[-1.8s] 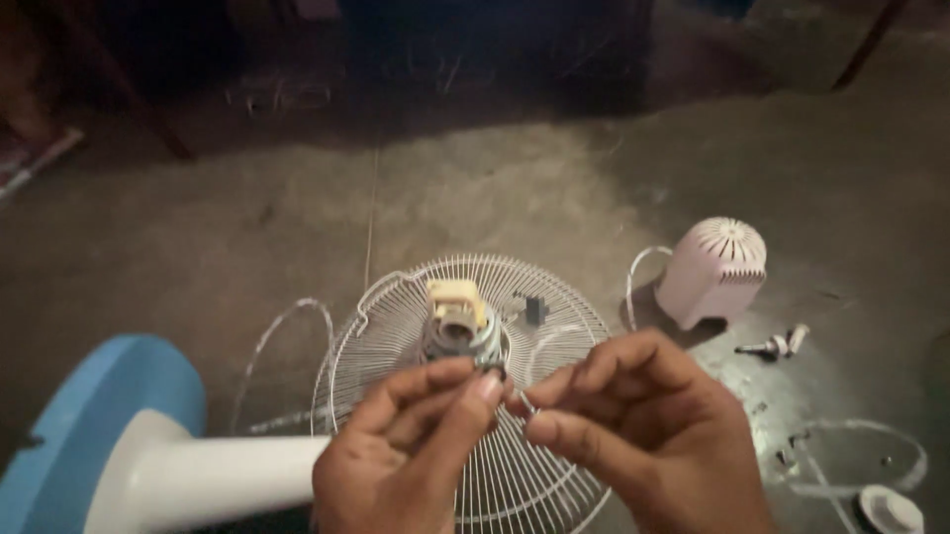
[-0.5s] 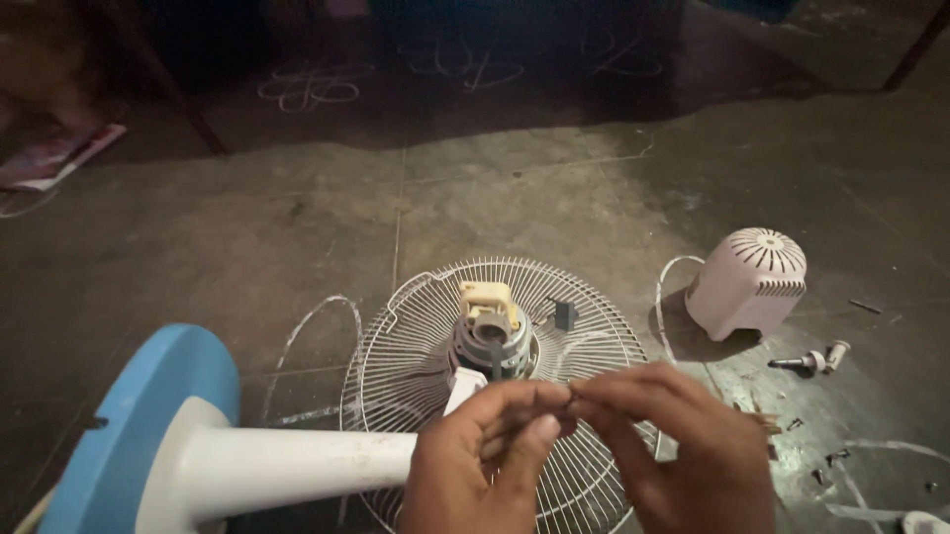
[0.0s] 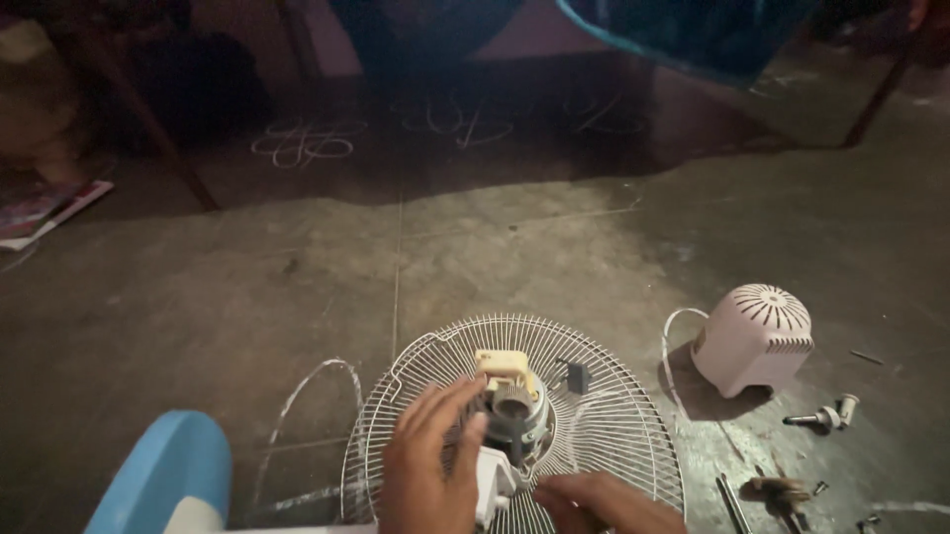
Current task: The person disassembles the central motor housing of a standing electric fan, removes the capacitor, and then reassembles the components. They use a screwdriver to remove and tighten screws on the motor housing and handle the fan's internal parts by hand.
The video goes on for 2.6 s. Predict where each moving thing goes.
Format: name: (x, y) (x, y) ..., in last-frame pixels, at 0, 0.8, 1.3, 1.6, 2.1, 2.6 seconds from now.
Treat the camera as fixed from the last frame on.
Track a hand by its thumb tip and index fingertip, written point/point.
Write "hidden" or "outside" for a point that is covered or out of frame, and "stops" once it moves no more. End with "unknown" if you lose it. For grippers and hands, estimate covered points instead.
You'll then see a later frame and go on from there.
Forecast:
small metal screw: (531, 487) (521, 443) (524, 441) (527, 441) (528, 445) hidden
left hand: (475, 419)/(475, 382) (501, 418)/(500, 388) (506, 418)/(500, 388) (507, 419)/(500, 394) (505, 422)/(499, 393) (492, 426)/(491, 391)
right hand: (545, 488)/(547, 474) (533, 454)/(530, 438) (535, 450)/(534, 431) (535, 439)/(544, 443) (541, 448)/(517, 447) outside/(715, 521)

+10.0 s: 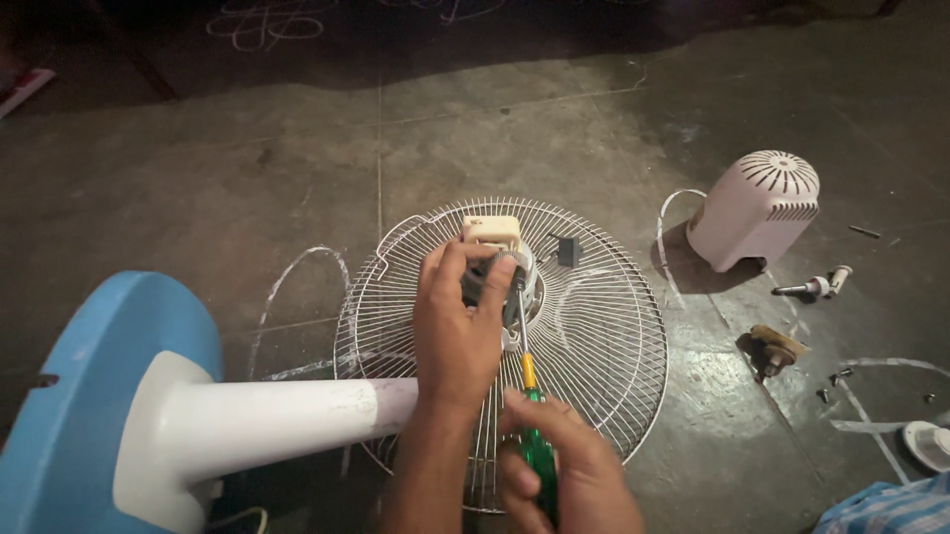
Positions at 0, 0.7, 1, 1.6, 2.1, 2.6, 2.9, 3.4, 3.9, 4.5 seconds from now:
green and yellow screwdriver: (530, 380) (535, 379) (539, 383) (543, 381) (540, 378) (544, 378) stops
right hand: (526, 388)/(515, 406) (525, 399)/(521, 402) (517, 399)/(536, 409) (525, 410)/(548, 417) (545, 400)/(537, 426) (534, 398)/(549, 412) (547, 394)/(536, 411) (537, 397)/(545, 393) (529, 393)/(549, 391) (549, 381)/(541, 393)

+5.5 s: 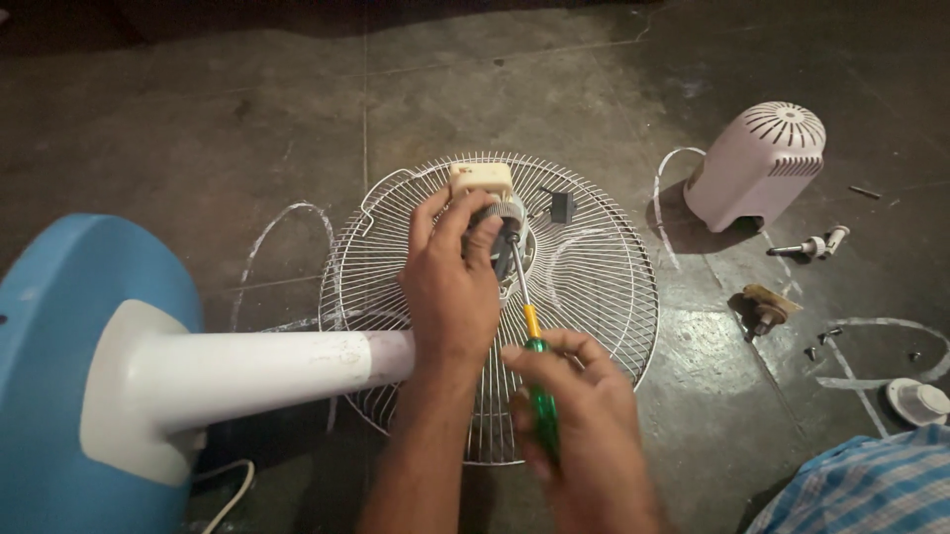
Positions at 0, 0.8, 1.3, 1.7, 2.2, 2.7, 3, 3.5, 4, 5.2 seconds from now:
left hand: (497, 215)/(487, 197) (494, 210)/(482, 188) (503, 217)/(493, 193) (501, 214)/(492, 193) (501, 214)/(492, 195) (522, 222)/(489, 200) (520, 217)/(487, 199) stops

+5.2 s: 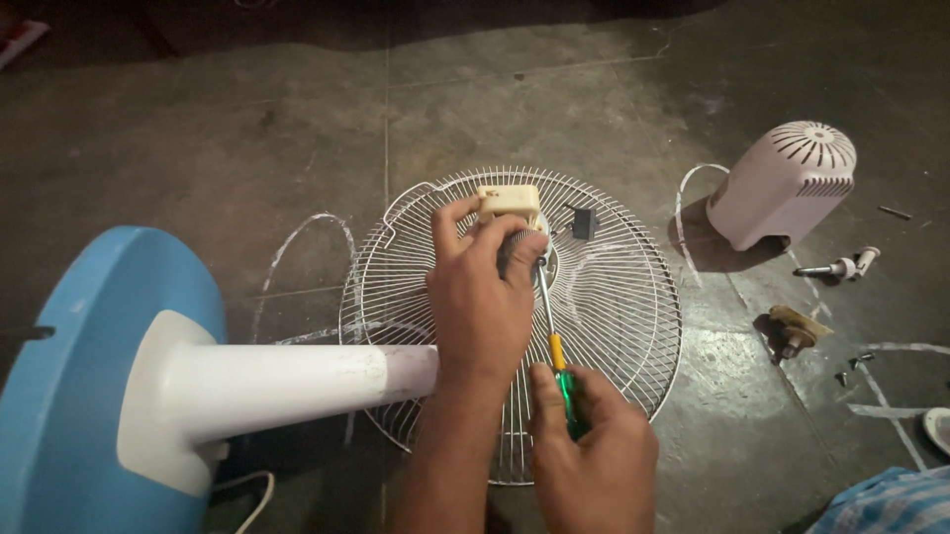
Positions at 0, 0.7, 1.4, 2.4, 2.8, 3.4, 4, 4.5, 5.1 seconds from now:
blue and white electric fan: (537, 304) (537, 306) (537, 309) (528, 301) (529, 303) (533, 289) (518, 292) (490, 306) (490, 306)
green and yellow screwdriver: (558, 356) (559, 359) (556, 356) (582, 385) (768, 333) (790, 308) (776, 333) (743, 349) (795, 320)
left hand: (543, 234)/(520, 231) (543, 236)/(517, 234) (544, 241)/(519, 238) (525, 255)/(503, 224) (515, 250)/(483, 216) (504, 261)/(482, 242) (498, 285)/(475, 248) (521, 277)/(474, 246) (713, 397)/(694, 374)
right hand: (539, 372)/(548, 382) (561, 374)/(546, 384) (555, 347)/(529, 385) (571, 369)/(555, 413) (719, 353)/(711, 363) (743, 339)/(749, 350) (735, 365)/(745, 369) (730, 365)/(725, 361) (746, 386)/(751, 376)

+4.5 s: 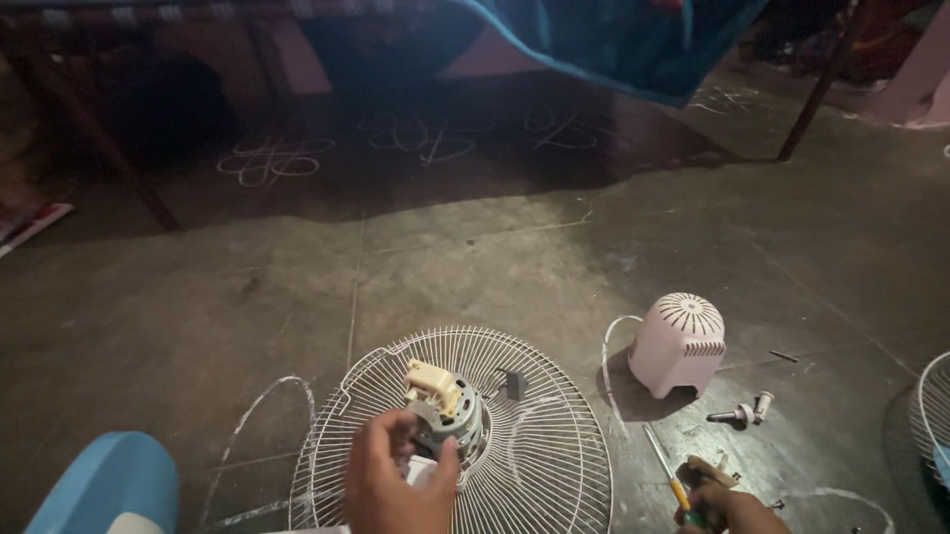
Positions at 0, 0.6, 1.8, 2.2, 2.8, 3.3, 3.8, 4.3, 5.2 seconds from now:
blue and white electric fan: (430, 464) (430, 464) (426, 472) (418, 470) (389, 496) (384, 498) (378, 491) (370, 480) (371, 487)
left hand: (458, 442)/(417, 416) outside/(648, 518) outside/(359, 494) outside/(314, 500) outside/(272, 498) outside/(265, 505) outside/(329, 514) outside/(324, 506) (229, 482)/(239, 481)
right hand: (686, 503)/(682, 498) outside/(685, 524) (582, 466)/(597, 407) (488, 476)/(514, 364) (465, 508)/(541, 420) (507, 481)/(542, 426) (527, 424)/(533, 383) (539, 489)/(536, 439) (532, 511)/(566, 460)

